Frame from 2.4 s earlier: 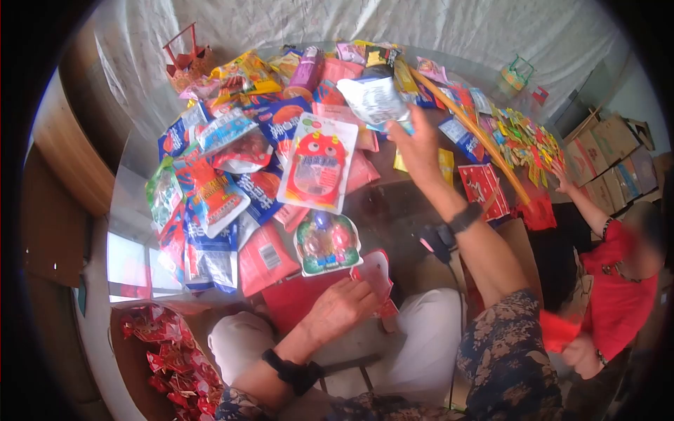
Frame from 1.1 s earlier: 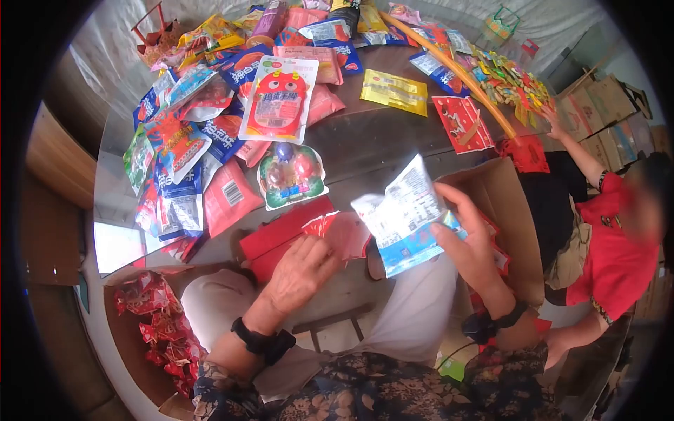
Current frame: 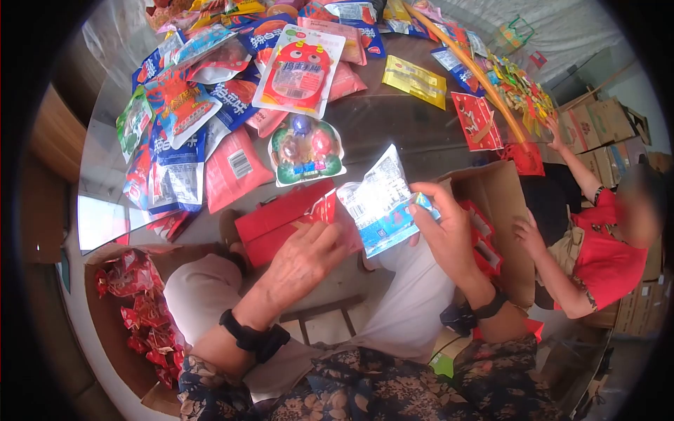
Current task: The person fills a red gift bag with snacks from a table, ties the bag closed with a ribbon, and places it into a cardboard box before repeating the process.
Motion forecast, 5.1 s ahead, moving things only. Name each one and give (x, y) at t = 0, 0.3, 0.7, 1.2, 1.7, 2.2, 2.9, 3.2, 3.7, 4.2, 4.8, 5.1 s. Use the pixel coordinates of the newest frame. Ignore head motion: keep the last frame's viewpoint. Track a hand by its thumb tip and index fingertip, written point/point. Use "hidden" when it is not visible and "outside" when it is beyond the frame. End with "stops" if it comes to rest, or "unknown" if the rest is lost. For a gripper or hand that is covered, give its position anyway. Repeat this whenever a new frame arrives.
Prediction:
red drawstring gift bag: (332, 216) (330, 216) (330, 217) (333, 214) (330, 213) (328, 209) (315, 245) (318, 253) (346, 247) (336, 241) (312, 216) (328, 218)
white and blue snack packet: (383, 204) (379, 200) (380, 206) (375, 220) (367, 211) (363, 214) (332, 232) (331, 246) (360, 238) (352, 243) (360, 250) (358, 251)
left hand: (329, 258)/(338, 248) (335, 261)/(345, 250) (333, 258)/(343, 248) (332, 257)/(341, 248) (342, 260)/(349, 253) (342, 258)/(348, 249) (306, 217)/(294, 199) (303, 224)/(301, 214) (320, 227)/(319, 221) (330, 228)/(331, 223) (338, 237)/(341, 230) (334, 236)/(336, 229)
right hand: (413, 209)/(412, 190) (410, 209)/(411, 196) (406, 225)/(412, 214) (405, 234)/(411, 223) (387, 223)/(392, 216) (384, 233)/(385, 226) (357, 247)/(356, 241) (364, 260)/(358, 256) (367, 258)/(378, 230) (372, 252)/(371, 245) (383, 251)/(375, 247) (386, 255)/(376, 250)

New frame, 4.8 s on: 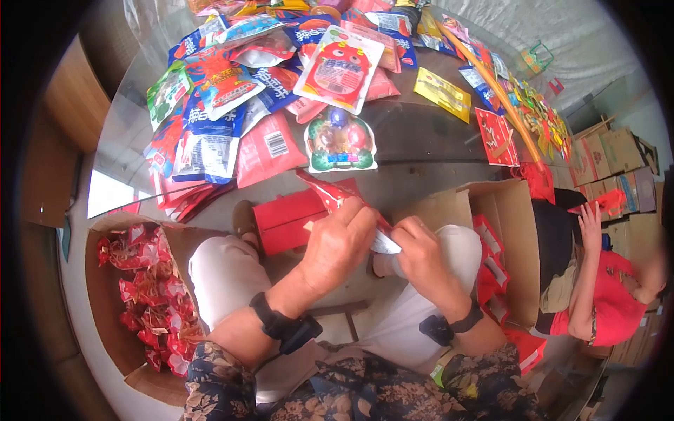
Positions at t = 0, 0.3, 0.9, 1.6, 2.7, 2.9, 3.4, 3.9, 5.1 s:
red drawstring gift bag: (342, 202) (358, 206) (356, 222) (359, 236) (332, 210) (338, 223) (373, 249) (369, 270) (360, 262)
white and blue snack packet: (384, 242) (383, 242) (389, 242) (392, 258) (352, 241) (362, 246) hidden hidden hidden
left hand: (366, 225)/(371, 217) (362, 223)/(367, 215) (334, 206)/(341, 190) (334, 213)/(338, 207) (332, 249)/(323, 242) (347, 262)/(342, 257) (400, 285)/(401, 284) (412, 301)/(417, 298) (333, 282)/(329, 278)
right hand: (406, 245)/(400, 240) (409, 249)/(402, 243) (410, 249)/(405, 241) (412, 259)/(408, 251) (364, 241)/(373, 238) (371, 246)/(379, 243) (394, 262)/(389, 250) (398, 257)/(381, 248) (338, 284)/(342, 284)

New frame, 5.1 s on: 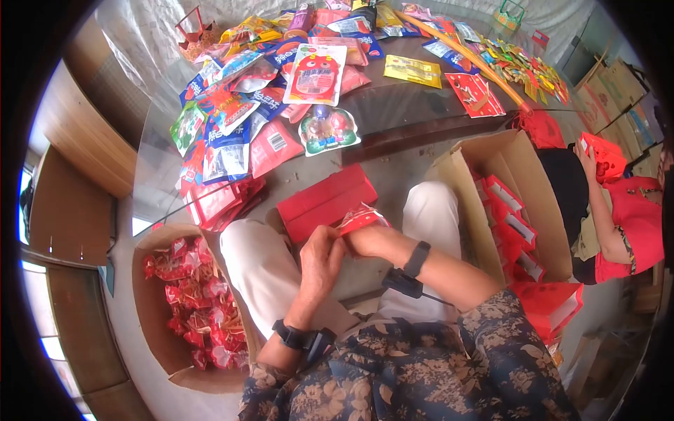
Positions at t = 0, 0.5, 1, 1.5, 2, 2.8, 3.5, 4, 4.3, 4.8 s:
red drawstring gift bag: (360, 220) (355, 233) (349, 244) (359, 245) (342, 232) (342, 220) (349, 221) (348, 216) (338, 208) (337, 201)
left hand: (338, 239)/(334, 236) (328, 237)/(325, 236) (348, 251)/(339, 238) (338, 242)/(340, 232) (320, 238)/(323, 227) (326, 237)/(331, 228) (328, 233)/(330, 225) (330, 237)/(332, 231) (325, 237)/(332, 227) (324, 236)/(327, 230)
right hand: (346, 243)/(351, 244) (374, 228)/(379, 217) (345, 221)/(346, 221) (341, 212)/(344, 210) (341, 205)/(339, 190) (329, 231)/(328, 228) (366, 202)/(371, 194) (361, 211)/(356, 208) (342, 219)/(340, 219) (330, 221)/(329, 218)

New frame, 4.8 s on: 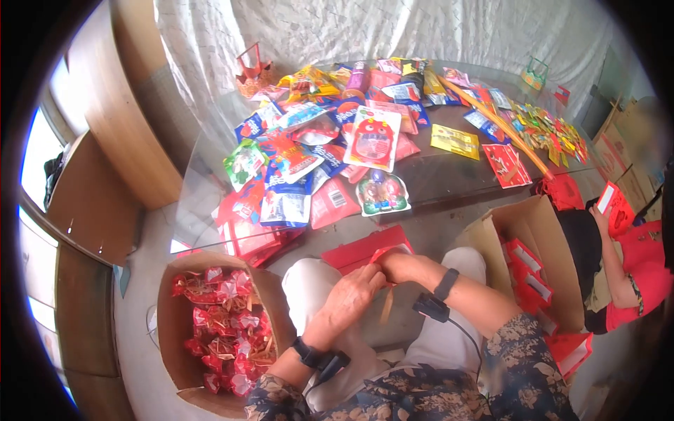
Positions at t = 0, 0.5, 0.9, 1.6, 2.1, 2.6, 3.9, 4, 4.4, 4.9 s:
red drawstring gift bag: (388, 259) (397, 268) (406, 265) (402, 259) (384, 254) (383, 249) (371, 245) (369, 242) (371, 247) (373, 247)
left hand: (377, 289)/(380, 284) (378, 288)/(381, 281) (387, 280)/(385, 276) (393, 265)/(392, 260) (376, 267)/(376, 260) (386, 260)/(394, 269) (374, 252)/(383, 254) (373, 251)/(380, 255) (376, 254)/(384, 265) (373, 256)/(385, 262)
right hand: (376, 275)/(374, 272) (412, 253)/(406, 251) (440, 260)/(433, 261) (415, 270)/(410, 271) (393, 263)/(386, 265) (389, 278)/(382, 281) (385, 308)/(381, 315) (391, 299)/(388, 300) (384, 264)/(373, 267) (373, 275)/(369, 284)

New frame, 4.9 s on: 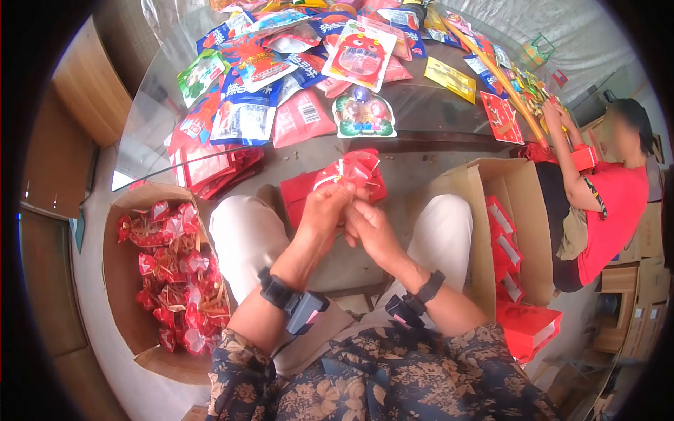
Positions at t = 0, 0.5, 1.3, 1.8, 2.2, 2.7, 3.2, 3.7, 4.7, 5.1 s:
red drawstring gift bag: (349, 177) (339, 182) (349, 186) (355, 191) (358, 198) (358, 198) (356, 199) (357, 197) (355, 199) (352, 204)
left hand: (348, 188)/(361, 196) (347, 186)/(360, 194) (353, 187)/(361, 192) (364, 200)/(363, 202) (358, 191)/(356, 193) (354, 181)/(359, 179) (353, 186)/(361, 182) (352, 188)/(349, 184) (349, 186)/(350, 181) (345, 182)/(345, 184)
right hand: (347, 211)/(340, 222) (369, 212)/(358, 222) (358, 219)/(357, 216) (376, 202)/(373, 198) (389, 185)/(377, 186) (381, 182)/(370, 176) (364, 190)/(357, 180) (356, 191)/(354, 180) (361, 187)/(362, 184) (363, 184)/(363, 184)

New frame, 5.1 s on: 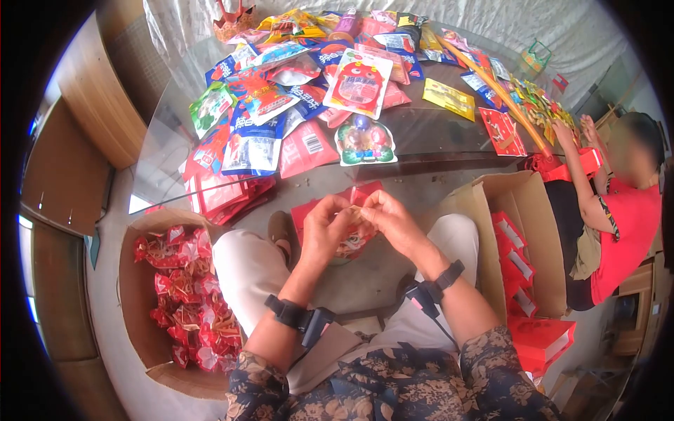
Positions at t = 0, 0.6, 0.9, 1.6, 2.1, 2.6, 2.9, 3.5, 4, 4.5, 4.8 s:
red drawstring gift bag: (356, 228) (352, 230) (355, 235) (353, 231) (351, 232) (352, 239) (350, 243) (344, 228) stops
left hand: (349, 208)/(349, 210) (349, 209)/(349, 209) (352, 222)/(358, 215) (351, 222)/(354, 214) (347, 220)/(348, 215) (349, 218)/(348, 214) (343, 212)/(344, 216) (328, 203)/(331, 207) stops
right hand: (365, 209)/(366, 209) (369, 199)/(366, 202) (372, 201)/(368, 203) (364, 220)/(368, 218) (356, 224)/(362, 223) (362, 213)/(365, 213) (357, 213)/(362, 212) (360, 224)/(365, 225) (374, 225)/(375, 227) (361, 228)/(365, 225) (363, 227)/(368, 225)

